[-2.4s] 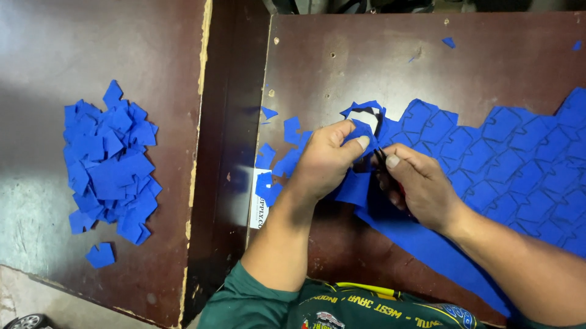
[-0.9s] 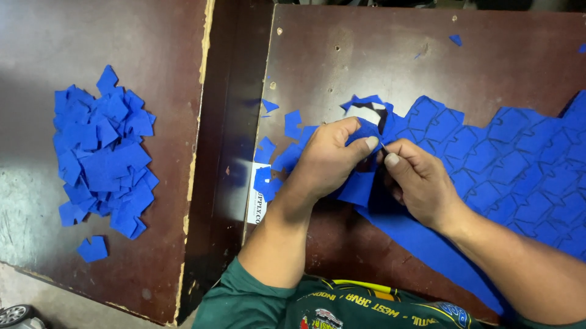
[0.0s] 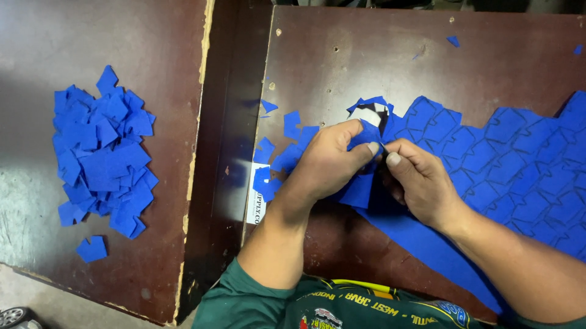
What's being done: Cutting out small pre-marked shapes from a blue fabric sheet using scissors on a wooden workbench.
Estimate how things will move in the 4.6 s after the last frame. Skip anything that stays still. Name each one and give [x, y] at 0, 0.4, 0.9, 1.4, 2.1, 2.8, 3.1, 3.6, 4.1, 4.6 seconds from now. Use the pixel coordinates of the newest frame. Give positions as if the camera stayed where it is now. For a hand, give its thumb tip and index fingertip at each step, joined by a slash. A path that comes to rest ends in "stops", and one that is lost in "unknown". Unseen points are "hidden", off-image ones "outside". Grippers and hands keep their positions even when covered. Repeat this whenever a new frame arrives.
blue fabric sheet with marked shapes: [485, 181] [484, 180] [485, 181] [486, 180] [505, 184] [503, 186] [502, 189] [502, 187] [500, 184] [501, 182]
small black snips with red handle: [385, 157] [384, 156] [387, 152] [388, 149] [441, 131] [433, 145] [400, 151] [391, 159] [393, 155] [395, 151]
left hand: [373, 147]/[372, 152] [374, 149]/[372, 154] [371, 143]/[369, 154] [374, 149]/[373, 159] [398, 162]/[382, 150] [392, 155]/[387, 159] [364, 128]/[368, 129] [380, 141]/[380, 141] [375, 131]/[375, 149] [378, 129]/[373, 147]
right hand: [389, 153]/[376, 167] [389, 154]/[377, 168] [391, 151]/[380, 163] [392, 152]/[381, 162] [414, 133]/[422, 124] [405, 136]/[415, 132] [406, 149]/[388, 130] [391, 154]/[375, 160] [395, 147]/[377, 161] [400, 145]/[383, 155]

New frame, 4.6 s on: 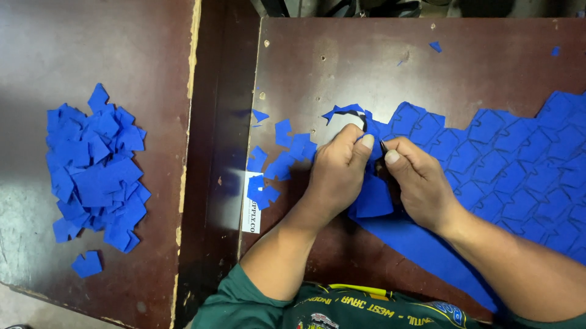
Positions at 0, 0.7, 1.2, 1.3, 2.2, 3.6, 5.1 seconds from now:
small black snips with red handle: [385, 155] [384, 154] [410, 141] [423, 134] [395, 152] [387, 162] [395, 151]
left hand: [367, 134]/[363, 152] [370, 135]/[363, 154] [386, 162]/[382, 165] [380, 161]/[376, 160] [365, 129]/[363, 133] [363, 134]/[366, 135] [381, 141]/[376, 151]
right hand: [389, 149]/[374, 160] [387, 149]/[375, 159] [395, 143]/[391, 128] [400, 141]/[399, 129] [404, 146]/[385, 129] [391, 152]/[371, 160] [401, 146]/[382, 152]

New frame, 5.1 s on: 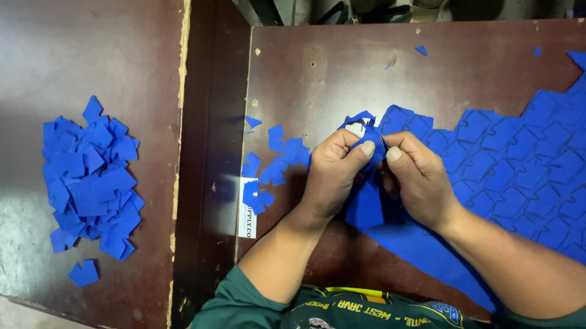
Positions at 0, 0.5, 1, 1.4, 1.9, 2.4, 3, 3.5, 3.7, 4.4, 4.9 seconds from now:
small black snips with red handle: [385, 153] [385, 149] [385, 146] [382, 148] [381, 148] [381, 147] [389, 143] [415, 134] [419, 134] [378, 168] [373, 165]
left hand: [370, 143]/[366, 153] [373, 145]/[371, 146] [374, 147]/[373, 141] [372, 142]/[370, 140] [371, 141]/[373, 132] [371, 144]/[373, 132] [375, 146]/[378, 136] [375, 158]/[376, 141] [388, 158]/[379, 158] [351, 125]/[351, 139] [348, 130]/[353, 153]
right hand: [390, 148]/[372, 153] [388, 148]/[374, 157] [390, 148]/[375, 153] [387, 150]/[375, 161] [386, 147]/[374, 158] [386, 146]/[374, 155] [395, 142]/[381, 146] [391, 143]/[397, 121] [393, 138]/[401, 120] [381, 157]/[361, 157] [375, 156]/[358, 161]

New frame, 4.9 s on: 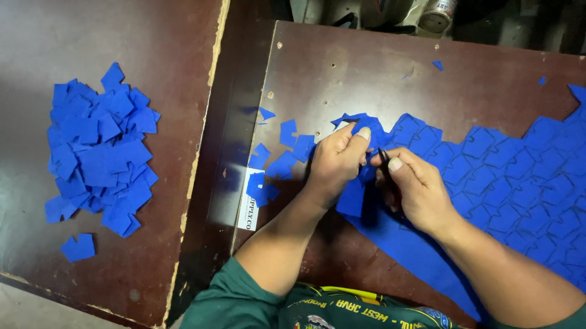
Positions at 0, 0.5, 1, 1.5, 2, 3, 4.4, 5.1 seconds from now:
small black snips with red handle: [385, 168] [386, 165] [389, 163] [389, 158] [391, 161] [403, 165] [393, 156] [395, 153]
left hand: [365, 131]/[366, 154] [368, 131]/[371, 158] [370, 133]/[375, 158] [374, 133]/[375, 160] [373, 146]/[373, 153] [368, 136]/[370, 135] [381, 143]/[380, 141] [384, 144]/[380, 143]
right hand: [388, 159]/[370, 163] [389, 159]/[370, 164] [393, 157]/[375, 164] [393, 155]/[378, 164] [401, 156]/[386, 158] [407, 153]/[392, 138] [399, 157]/[386, 161] [399, 158]/[389, 166]

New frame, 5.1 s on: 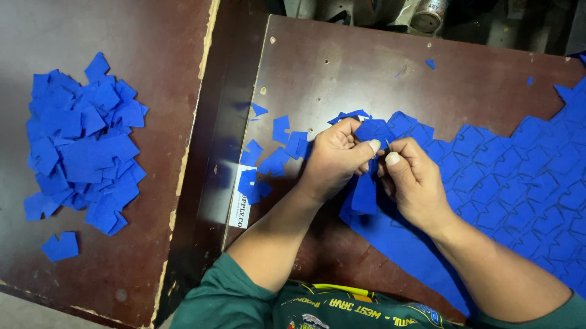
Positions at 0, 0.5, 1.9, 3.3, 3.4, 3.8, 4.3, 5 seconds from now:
small black snips with red handle: [387, 151] [386, 151] [385, 166] [379, 165] [380, 165] [379, 159] [383, 155] [383, 153]
left hand: [377, 142]/[374, 141] [373, 145]/[373, 140] [362, 134]/[364, 134] [366, 136]/[367, 139] [364, 134]/[364, 139] [369, 136]/[370, 146] stops
right hand: [391, 156]/[382, 164] [392, 155]/[379, 159] [390, 157]/[371, 153] [380, 159]/[361, 167] [382, 159]/[364, 168] [382, 159]/[367, 168] [384, 157]/[373, 168] [384, 154]/[376, 167]

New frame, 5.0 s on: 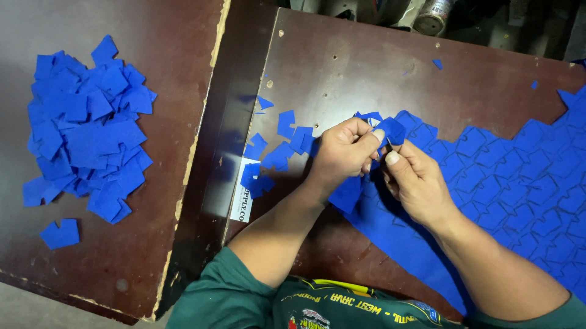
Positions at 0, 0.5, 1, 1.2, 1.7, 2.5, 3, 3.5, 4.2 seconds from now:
small black snips with red handle: [389, 151] [384, 155] [383, 155] [382, 154] [390, 156] [395, 168] [394, 152] stops
left hand: [379, 134]/[379, 143] [370, 136]/[374, 136] [371, 134]/[373, 135] [372, 135]/[374, 136] [374, 145]/[375, 139] [379, 136]/[376, 138] [381, 133]/[379, 136] stops

